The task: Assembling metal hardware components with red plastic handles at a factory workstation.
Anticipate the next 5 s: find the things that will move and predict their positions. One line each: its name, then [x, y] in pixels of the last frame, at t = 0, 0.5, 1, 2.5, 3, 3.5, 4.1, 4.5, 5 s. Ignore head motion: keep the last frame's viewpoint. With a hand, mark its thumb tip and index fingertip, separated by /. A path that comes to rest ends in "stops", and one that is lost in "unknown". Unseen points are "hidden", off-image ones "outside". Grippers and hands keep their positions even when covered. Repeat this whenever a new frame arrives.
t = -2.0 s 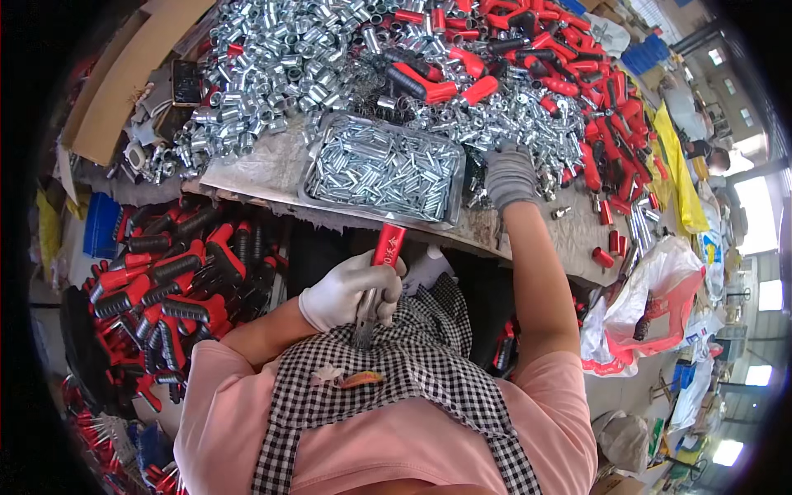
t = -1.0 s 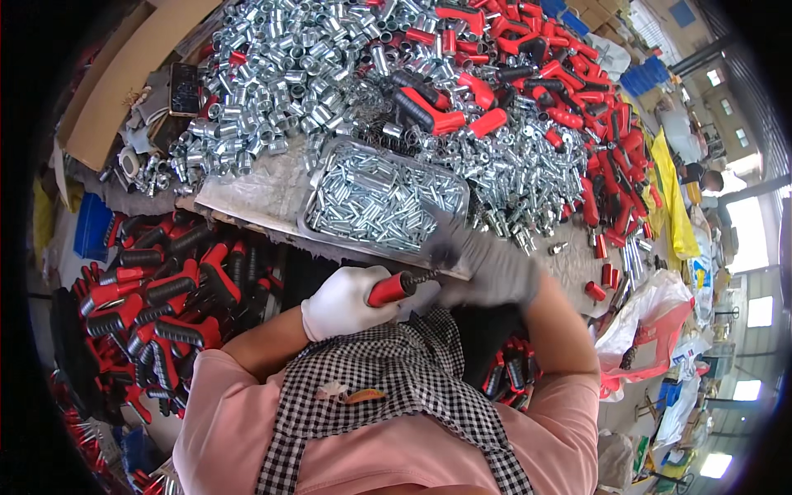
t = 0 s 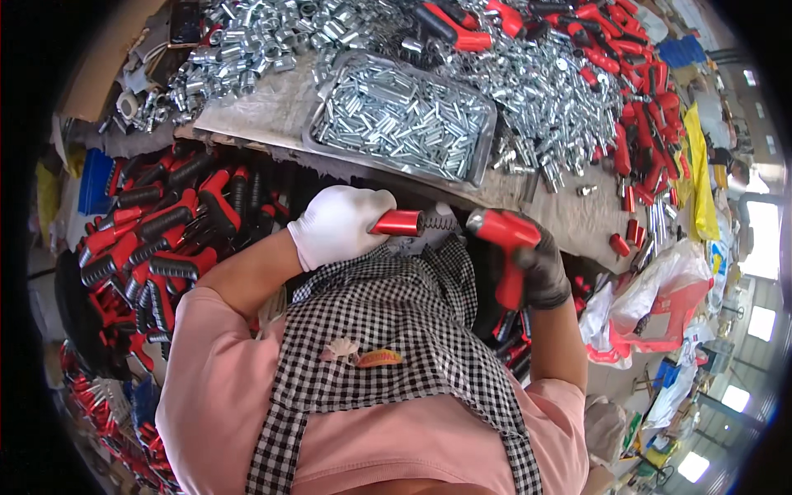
red and silver tube barrel: [386, 223] [395, 283] [390, 225] [399, 264] [397, 265] [396, 257] [384, 185] [353, 177] [394, 254]
red and black pistol-grip handle: [511, 244] [476, 284] [483, 266] [475, 263] [472, 262] [458, 266] [464, 267] [401, 270] [324, 278]
left hand: [388, 229]/[379, 216] [389, 298]/[386, 281] [392, 232]/[402, 212] [389, 279]/[390, 263] [386, 289]/[389, 279] [388, 270]/[391, 261] [359, 168]/[328, 117] [341, 92]/[342, 147] [381, 297]/[391, 291]
right hand: [530, 256]/[505, 212] [470, 294]/[455, 276] [471, 277]/[457, 251] [461, 281]/[452, 258] [458, 284]/[440, 269] [444, 282]/[429, 259] [438, 269]/[456, 231] [386, 263]/[396, 222] [513, 176]/[524, 152]

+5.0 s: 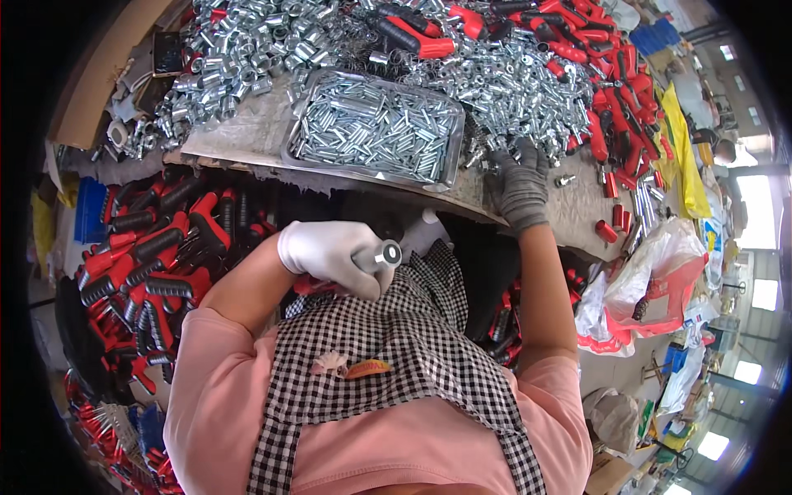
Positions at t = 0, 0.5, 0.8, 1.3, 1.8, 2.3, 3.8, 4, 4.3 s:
red and silver tube barrel: [375, 257] [396, 252] [398, 272] [374, 250] [363, 257] [363, 247] [395, 255] stops
stepped metal nozzle fitting: hidden [456, 232] [429, 265] [405, 242] [394, 247] [395, 233] [433, 242] [434, 238] [431, 245]
metal sleeve cap: hidden hidden hidden hidden hidden [378, 141] [465, 221] [464, 222] [449, 240]
left hand: [365, 300]/[375, 294] [411, 276]/[421, 247] [419, 292]/[431, 262] [394, 275]/[412, 234] [378, 277]/[389, 245] [376, 275]/[384, 238] [408, 279]/[406, 249] stops
right hand: [490, 175]/[498, 151] [450, 246]/[443, 223] [421, 275]/[409, 257] [404, 258]/[386, 206] [296, 101]/[299, 73] [375, 152]/[368, 108] [445, 243]/[453, 198] [448, 240]/[450, 196] [423, 263]/[418, 226]

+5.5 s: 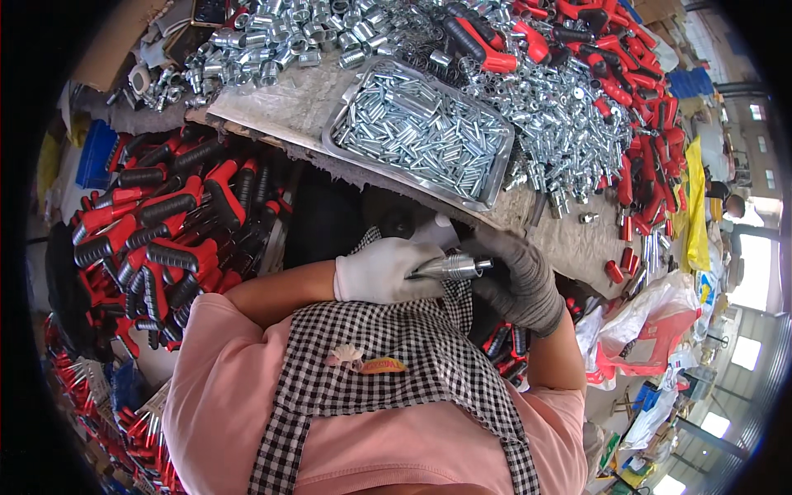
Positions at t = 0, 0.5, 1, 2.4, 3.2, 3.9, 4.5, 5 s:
red and silver tube barrel: [427, 270] [427, 274] [428, 280] [429, 280] [422, 277] [426, 266] [404, 258] [378, 249]
red and black pistol-grip handle: hidden hidden hidden hidden hidden hidden [340, 304] [368, 289]
stepped metal nozzle fitting: [481, 265] [474, 278] [482, 279] [477, 283] [473, 267] [469, 254] hidden hidden
metal sleeve cap: [460, 266] [459, 274] [461, 281] [460, 282] [458, 272] [455, 264] [427, 226] [396, 187]
left hand: [435, 300]/[433, 274] [434, 297]/[436, 271] [436, 304]/[432, 280] [438, 306]/[434, 280] [432, 312]/[425, 292] [433, 287]/[423, 266] [435, 296]/[440, 280] [418, 238]/[405, 246]
right hand: [470, 283]/[479, 229] [460, 297]/[464, 256] [467, 300]/[473, 253] [461, 300]/[464, 267] [497, 292]/[461, 283] [483, 232]/[466, 219] [451, 246]/[428, 245] [453, 286]/[444, 214]

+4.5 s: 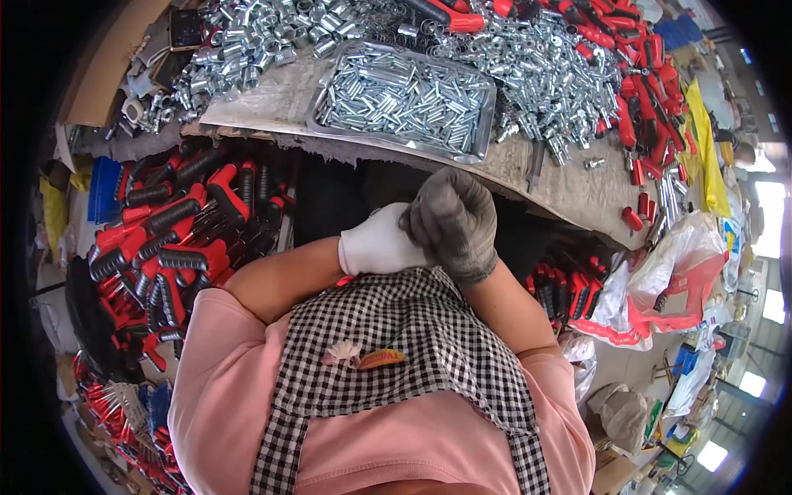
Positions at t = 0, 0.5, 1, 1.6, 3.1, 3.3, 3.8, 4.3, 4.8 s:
red and silver tube barrel: [403, 223] [372, 213] [419, 225] [438, 223] [438, 224] [439, 225] hidden hidden hidden
red and black pistol-grip handle: [345, 280] [367, 255] [483, 255] [456, 239] [454, 240] [454, 240] [433, 233] [448, 248] [466, 268]
metal sleeve cap: [419, 186] [381, 151] [373, 204] hidden hidden hidden hidden hidden hidden
left hand: [441, 259]/[445, 243] [410, 197]/[400, 209] [397, 196]/[413, 201] [445, 224]/[449, 228] [452, 221]/[448, 225] [450, 225]/[447, 228] [432, 213]/[443, 217] [423, 233]/[419, 231] [430, 250]/[420, 251]
right hand: [438, 192]/[419, 200] [451, 239]/[437, 174] [480, 261]/[469, 238] [443, 234]/[441, 225] [443, 242]/[444, 229] [444, 241]/[445, 228] [429, 218]/[430, 209] [417, 208]/[414, 204] [424, 204]/[419, 206]

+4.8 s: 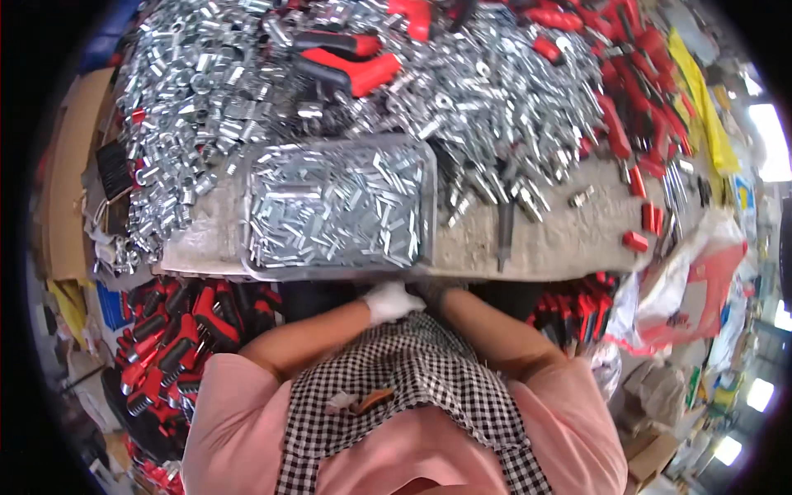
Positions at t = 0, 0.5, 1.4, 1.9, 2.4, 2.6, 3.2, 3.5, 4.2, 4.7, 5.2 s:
red and silver tube barrel: hidden [428, 320] [606, 393] hidden hidden hidden hidden hidden hidden hidden hidden
red and black pistol-grip handle: [456, 327] [480, 359] [614, 429] hidden hidden hidden hidden hidden hidden hidden hidden
left hand: [419, 309]/[411, 306] [379, 254]/[385, 275] [452, 311]/[459, 311] [447, 331]/[452, 328] [453, 357]/[452, 347] [446, 359]/[443, 348] [408, 353]/[411, 343] [404, 357]/[405, 347] [374, 286]/[386, 288] [284, 206]/[283, 183] [289, 193]/[284, 173]
right hand: [400, 271]/[398, 267] [472, 369]/[462, 338] [604, 429]/[618, 415] [556, 344]/[574, 345] [570, 333]/[580, 335] [570, 333]/[586, 339] [570, 333]/[579, 339] [571, 331]/[581, 338] [518, 271]/[525, 266] [447, 257]/[448, 256] [494, 230]/[497, 222]

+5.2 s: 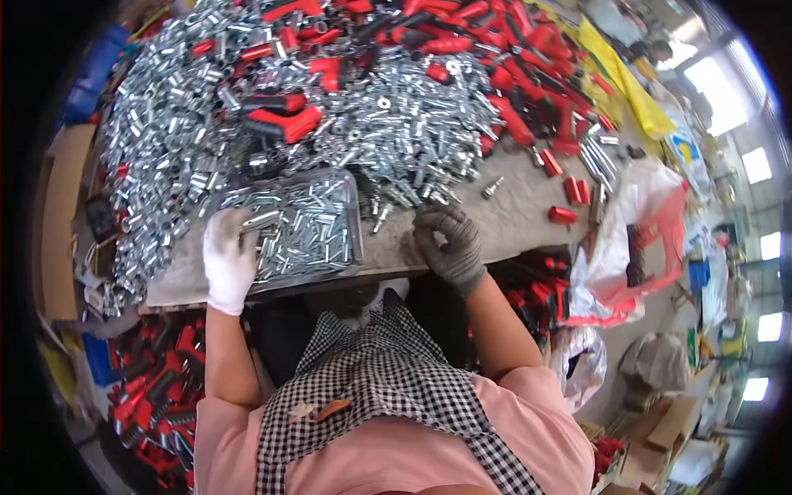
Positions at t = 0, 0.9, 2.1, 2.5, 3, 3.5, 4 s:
shiny metal cylinder: [261, 220] [275, 228] [274, 168] [257, 148] [233, 140] [232, 133] hidden
left hand: [250, 230]/[245, 214] [268, 238]/[258, 223] [278, 199]/[261, 181] [258, 163]/[238, 149] [230, 159]/[204, 145] [235, 155]/[213, 146] [230, 153]/[212, 144]
right hand: [420, 233]/[419, 225] [437, 231]/[441, 226] [479, 480]/[483, 485] [499, 442]/[504, 462] [511, 432]/[517, 449] stops

